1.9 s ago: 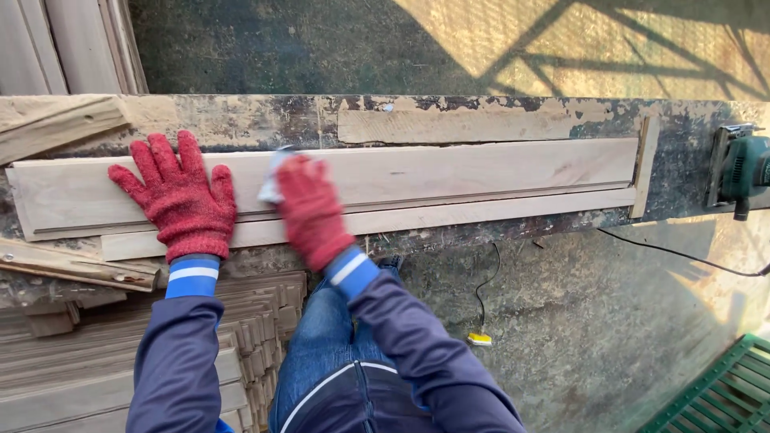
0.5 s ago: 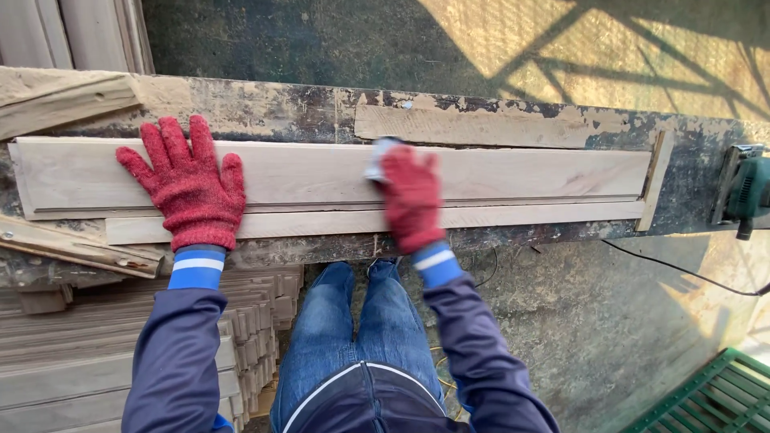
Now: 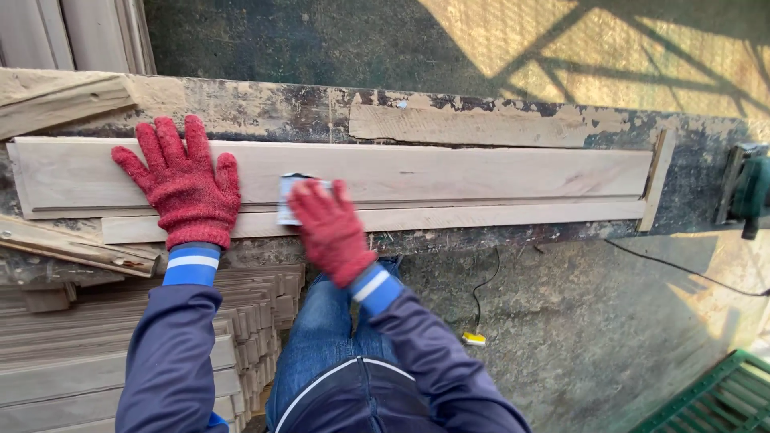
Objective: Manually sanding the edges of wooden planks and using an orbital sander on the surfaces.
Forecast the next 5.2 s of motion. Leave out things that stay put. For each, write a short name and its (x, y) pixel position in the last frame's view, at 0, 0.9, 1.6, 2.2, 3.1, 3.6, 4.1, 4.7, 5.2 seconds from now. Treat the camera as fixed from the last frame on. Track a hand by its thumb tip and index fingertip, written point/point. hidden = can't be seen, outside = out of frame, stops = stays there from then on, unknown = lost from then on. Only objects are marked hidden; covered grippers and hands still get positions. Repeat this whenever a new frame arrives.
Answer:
folded light-blue sandpaper piece: (298, 198) (468, 176) (325, 179) (425, 172) (498, 157) (555, 185) (166, 166) (326, 184) (75, 162)
left hand: (228, 156)/(191, 116) (227, 159)/(187, 119) (227, 159)/(191, 122) (222, 161)/(187, 123) (211, 162)/(176, 123) outside (20, 180)/outside (30, 170)/outside (26, 175)/outside
right hand: (286, 223)/(289, 191) (449, 181)/(450, 174) (335, 192)/(337, 163) (412, 185)/(403, 170) (482, 168)/(494, 150) (544, 208)/(545, 186) (172, 207)/(162, 173) (343, 207)/(310, 187) (101, 188)/(64, 168)

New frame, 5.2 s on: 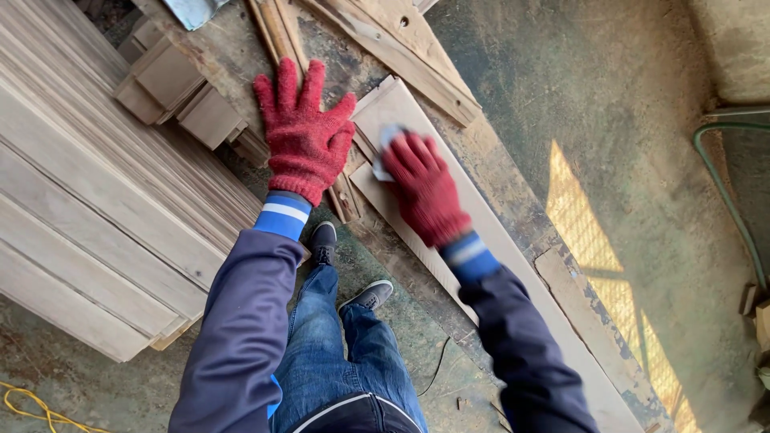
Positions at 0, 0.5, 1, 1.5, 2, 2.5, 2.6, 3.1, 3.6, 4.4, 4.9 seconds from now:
folded light-blue sandpaper piece: (391, 152) (490, 298) (378, 101) (429, 196) (475, 260) (393, 93) (426, 145) (412, 129) (406, 115) (447, 182) (466, 213)
right hand: (380, 175)/(383, 149) (482, 318)/(483, 289) (366, 134)/(369, 99) (414, 217)/(418, 190) (467, 280)/(466, 252) (380, 125)/(386, 85) (406, 172)/(418, 142) (394, 156)/(400, 128) (385, 136)/(395, 109) (432, 208)/(439, 175) (439, 223)/(453, 207)

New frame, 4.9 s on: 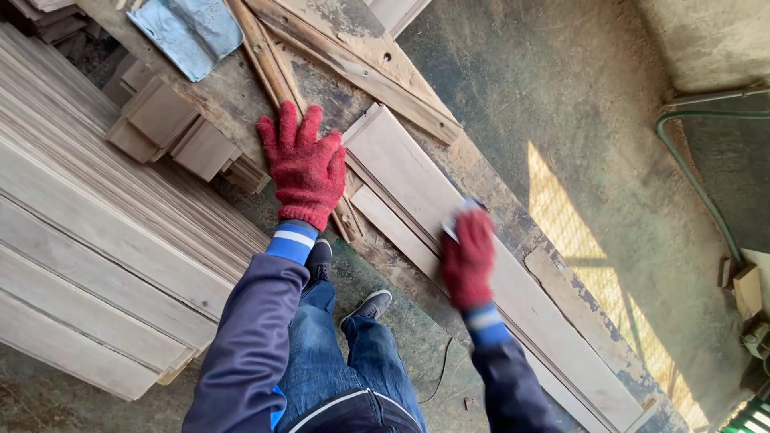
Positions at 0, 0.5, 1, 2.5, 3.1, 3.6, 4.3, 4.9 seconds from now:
folded light-blue sandpaper piece: (463, 218) (446, 199) (365, 152) (417, 177) (443, 229) (439, 229) (404, 195) (513, 292)
left hand: (343, 145)/(338, 133) (342, 143)/(339, 137) (342, 142)/(338, 135) (339, 163)/(338, 148) (333, 160)/(330, 145) (331, 160)/(330, 148) (302, 152)/(299, 141) (403, 164)/(377, 129)
right hand: (440, 229)/(450, 213) (423, 218)/(438, 200) (345, 176)/(353, 148) (398, 197)/(420, 169) (420, 244)/(441, 222) (415, 239)/(444, 218) (389, 220)/(400, 188) (505, 302)/(506, 285)

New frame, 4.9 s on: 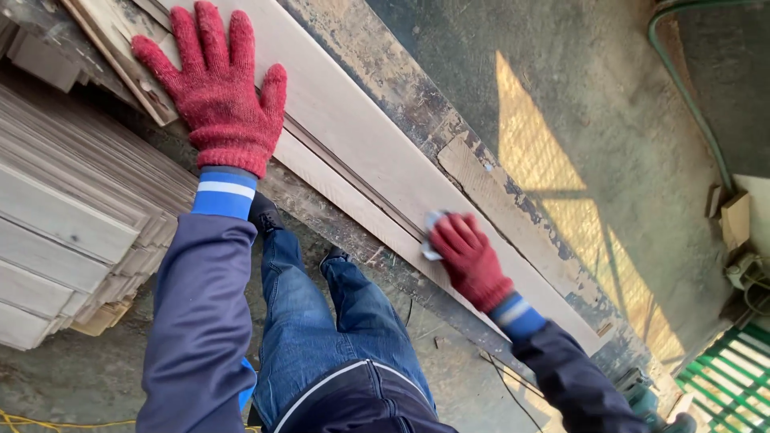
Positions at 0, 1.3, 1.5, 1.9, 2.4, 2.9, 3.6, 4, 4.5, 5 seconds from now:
folded light-blue sandpaper piece: (438, 235) (428, 224) (330, 121) (427, 224) (382, 188) (372, 185) (415, 193) (353, 118) (449, 225) (306, 64)
left hand: (281, 68)/(237, 14) (266, 64)/(242, 19) (269, 69)/(242, 19) (274, 73)/(247, 22) (276, 76)/(251, 23) (276, 82)/(253, 34) (251, 60)/(222, 6) (254, 63)/(228, 11) (259, 64)/(229, 12) (266, 73)/(244, 37)
right hand: (430, 247)/(428, 227) (424, 242)/(420, 215) (323, 151)/(314, 115) (425, 245)/(419, 217) (384, 211)/(374, 182) (374, 212)/(363, 181) (416, 221)/(401, 185) (348, 142)/(341, 109) (442, 249)/(438, 219) (302, 96)/(294, 65)

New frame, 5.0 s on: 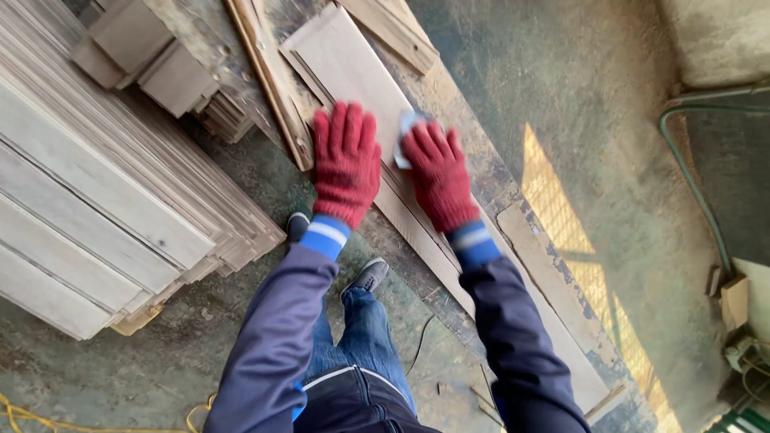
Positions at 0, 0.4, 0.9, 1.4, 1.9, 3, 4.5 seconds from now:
folded light-blue sandpaper piece: (410, 137) (429, 206) (418, 202) (350, 78) (389, 139) (527, 331) (521, 341)
left hand: (378, 140)/(373, 115) (377, 187)/(378, 165) (375, 193)/(378, 168) (369, 194)/(369, 166) (374, 197)/(356, 178) (408, 198)/(425, 168) (473, 259)/(490, 230)
right hand: (400, 159)/(402, 137) (422, 223)/(418, 204) (414, 225)/(407, 203) (343, 116)/(342, 73) (360, 159)/(393, 129) (510, 327)/(535, 326) (507, 349)/(529, 341)

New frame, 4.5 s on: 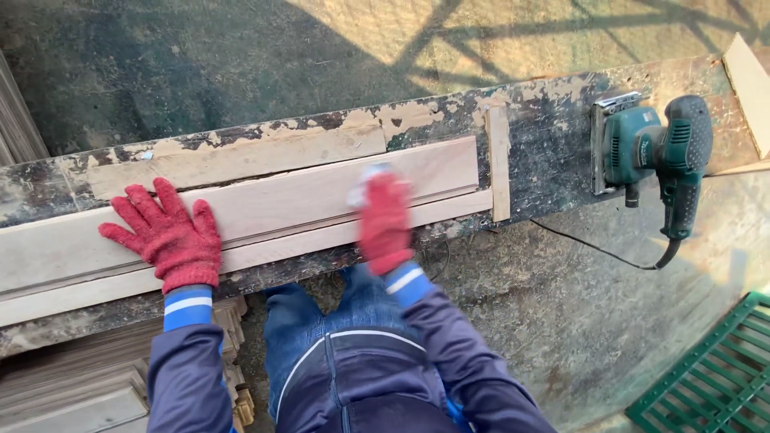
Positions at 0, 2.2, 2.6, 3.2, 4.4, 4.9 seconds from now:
folded light-blue sandpaper piece: (371, 184) (543, 230) (528, 221) (450, 167) (133, 318) (75, 327)
long pale grooved wooden plank: (126, 244) hidden (241, 198) (291, 204) (195, 300) (117, 311)
right hand: (371, 203)/(373, 176) (557, 221)/(554, 223) (553, 223)/(539, 216) (462, 175)/(461, 153) (135, 325)/(133, 314) (92, 323)/(71, 317)

